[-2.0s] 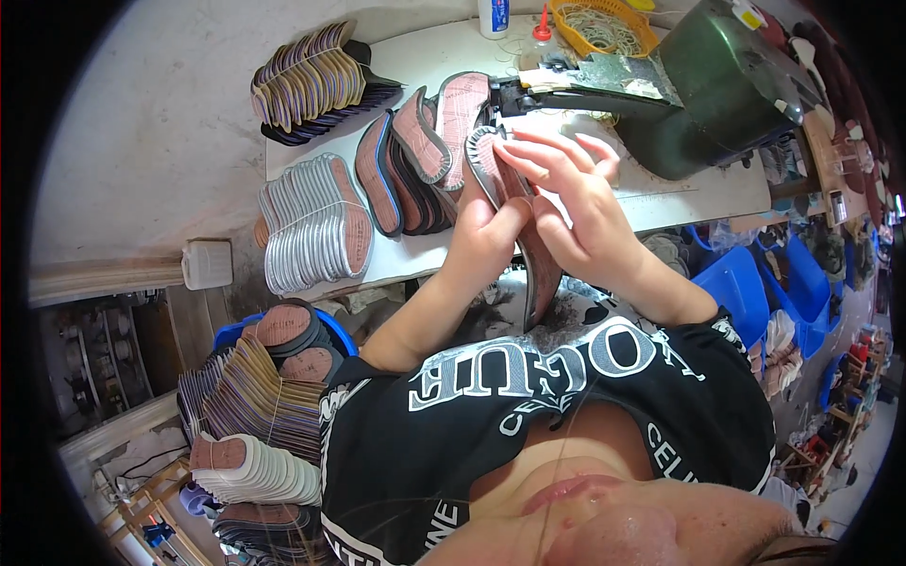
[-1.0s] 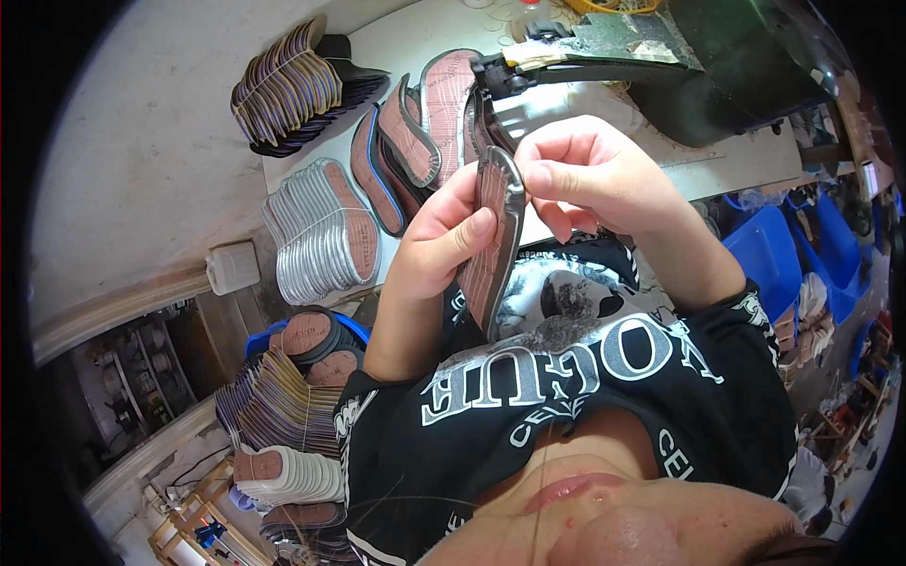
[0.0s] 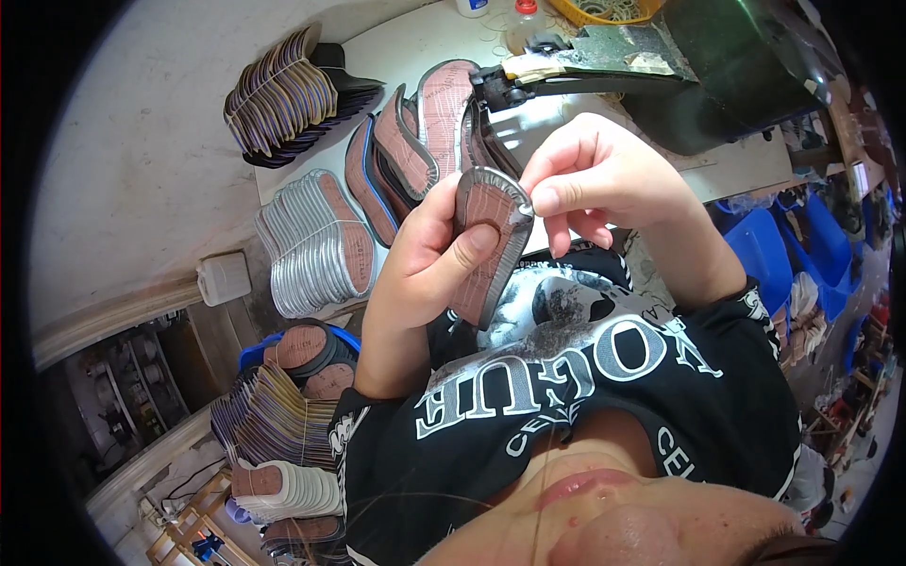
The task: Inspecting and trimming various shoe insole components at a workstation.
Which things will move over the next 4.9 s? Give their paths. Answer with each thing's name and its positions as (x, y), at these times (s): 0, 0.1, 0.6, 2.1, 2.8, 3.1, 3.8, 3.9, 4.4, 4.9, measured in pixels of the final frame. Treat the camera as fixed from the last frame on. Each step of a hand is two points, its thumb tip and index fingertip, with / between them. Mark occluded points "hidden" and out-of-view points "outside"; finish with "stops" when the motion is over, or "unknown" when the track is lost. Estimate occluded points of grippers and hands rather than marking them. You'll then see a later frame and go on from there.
pink insole with gray folded trim: (488, 248) (485, 250) (477, 237) (480, 231) (473, 244) (489, 226) (509, 158) (519, 154) (487, 157) (406, 143)
left hand: (486, 233)/(501, 188) (485, 236)/(499, 190) (485, 216)/(485, 191) (464, 188)/(481, 167) (454, 202)/(515, 184) (479, 176)/(500, 148) (506, 118)/(505, 137) (513, 103)/(513, 120) (464, 151)/(479, 151) (360, 174)/(336, 168)
right hand: (529, 199)/(519, 212) (525, 203)/(517, 217) (519, 192)/(535, 213) (515, 193)/(501, 196) (473, 238)/(509, 214) (498, 173)/(523, 174) (527, 157)/(522, 185) (545, 140)/(532, 164) (518, 154)/(505, 181) (426, 155)/(454, 162)

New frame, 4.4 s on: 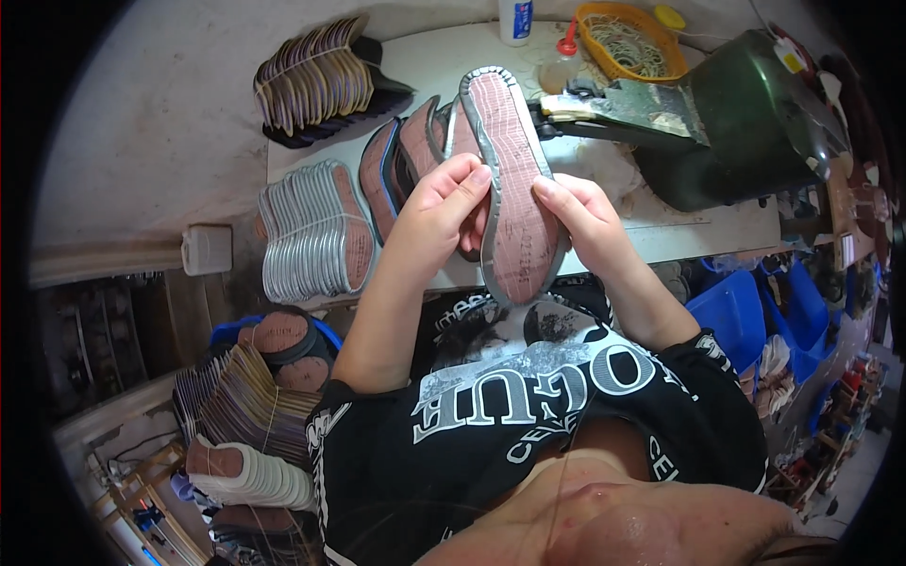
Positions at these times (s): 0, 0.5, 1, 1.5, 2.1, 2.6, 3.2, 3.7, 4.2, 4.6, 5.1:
pink insole with gray folded trim: (512, 184) (448, 150) (435, 208) (417, 217) (401, 225) stops
pink insole with dark blue-gray trim: (377, 177) (377, 177) (382, 185) (382, 217) (532, 210) (534, 144) (557, 125) (547, 86) (538, 91) (525, 90) (511, 135)
left hand: (493, 174)/(504, 176) (379, 175)/(355, 163) (390, 180)/(336, 159) (376, 190)/(350, 167) (504, 153)/(518, 130) (514, 106)/(499, 101) (526, 73)/(515, 76) (534, 63)/(517, 26) (538, 103)/(527, 84) (533, 103)/(507, 92) (535, 118)/(513, 134)
right hand: (541, 187)/(523, 210) (457, 170)/(478, 182) (430, 149)/(411, 143) (410, 207)/(423, 135) (553, 206)/(501, 178) (550, 134)/(545, 162) (590, 175)/(563, 193) (555, 120)/(526, 129) (570, 112)/(529, 121) (577, 105)/(528, 125) (569, 110)/(540, 131)

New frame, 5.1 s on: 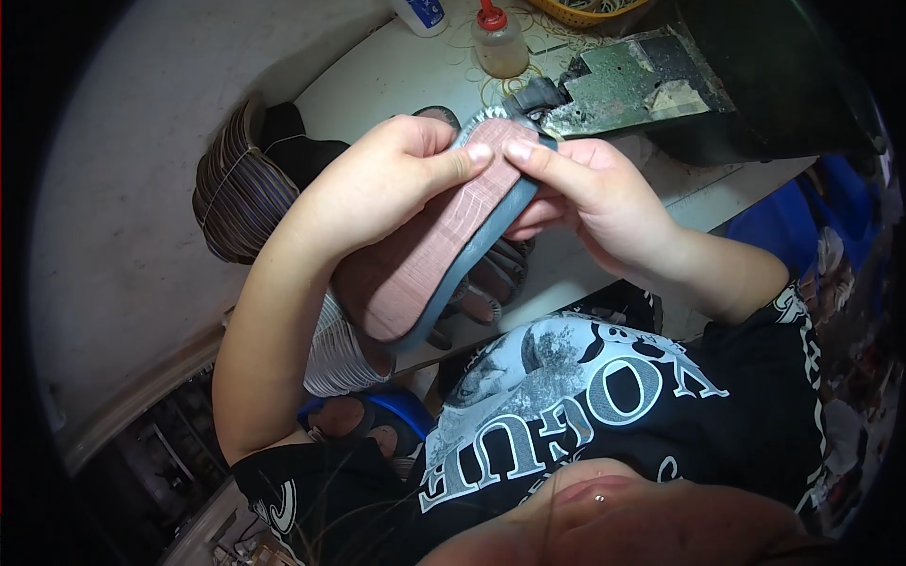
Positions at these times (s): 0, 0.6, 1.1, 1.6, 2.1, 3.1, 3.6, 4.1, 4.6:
pink insole with dark blue-gray trim: (450, 231) (545, 214) (490, 160) (483, 155) (476, 140) (510, 216) (500, 187) (428, 220) (428, 230)
left hand: (483, 159)/(468, 181) (507, 127)/(463, 204) (485, 131)/(469, 118) (470, 104)/(412, 70) (479, 137)/(470, 97) (514, 161)/(473, 213) (493, 153)/(435, 200) (395, 180)/(418, 154) (453, 232)/(442, 203)
right hand: (521, 143)/(494, 185) (576, 310)/(548, 282) (508, 196)/(484, 194) (505, 215)/(482, 230) (512, 192)/(474, 206) (519, 234)/(505, 212) (575, 269)/(559, 277) (516, 323)/(518, 327) (515, 225)/(530, 214)

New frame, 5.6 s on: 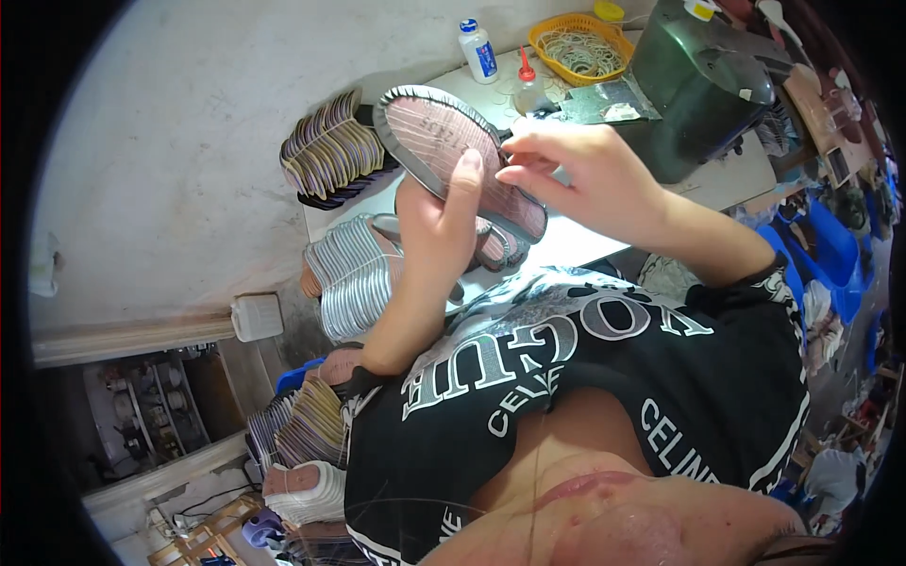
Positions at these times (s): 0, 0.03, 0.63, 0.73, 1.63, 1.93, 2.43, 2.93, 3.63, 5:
pink insole with gray folded trim: (389, 229) (389, 229) (389, 229) (389, 229) (389, 229) (389, 229) (389, 229) (389, 229) (438, 271) (422, 239)
pink insole with dark blue-gray trim: (464, 163) (464, 165) (501, 188) (501, 191) (501, 208) (508, 206) (517, 214) (534, 196) (488, 200) (487, 190)
stack of dark-edged pink insoles: (432, 195) (432, 195) (432, 195) (432, 195) (432, 195) (432, 195) (432, 195) (432, 195) (432, 195) (448, 252)
left hand: (466, 157)/(468, 155) (470, 159)/(475, 165) (538, 185)/(532, 187) (538, 189)/(531, 191) (524, 194)/(528, 202) (541, 209)/(535, 211) (508, 161)/(496, 145) (517, 142)/(497, 161) (418, 239)/(412, 261) (428, 236)/(419, 232)
right hand: (518, 171)/(521, 153) (512, 175)/(517, 157) (561, 191)/(561, 185) (551, 190)/(556, 182) (546, 202)/(551, 196) (553, 201)/(567, 197) (556, 254)/(541, 268) (578, 228)/(572, 251) (508, 244)/(538, 246) unknown

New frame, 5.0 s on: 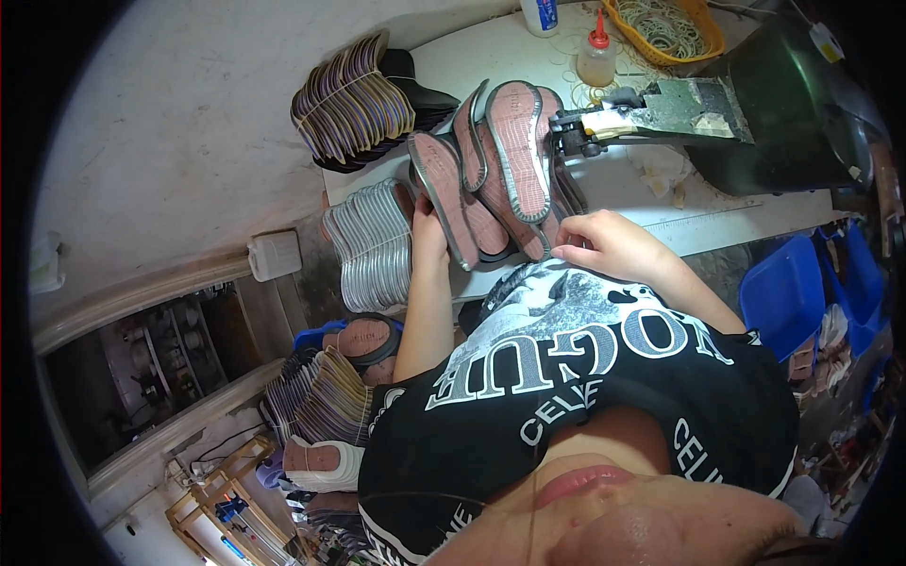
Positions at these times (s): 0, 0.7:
stack of dark-edged pink insoles: (474, 219) (428, 237)
left hand: (451, 191)/(442, 184) (415, 195)/(370, 183)

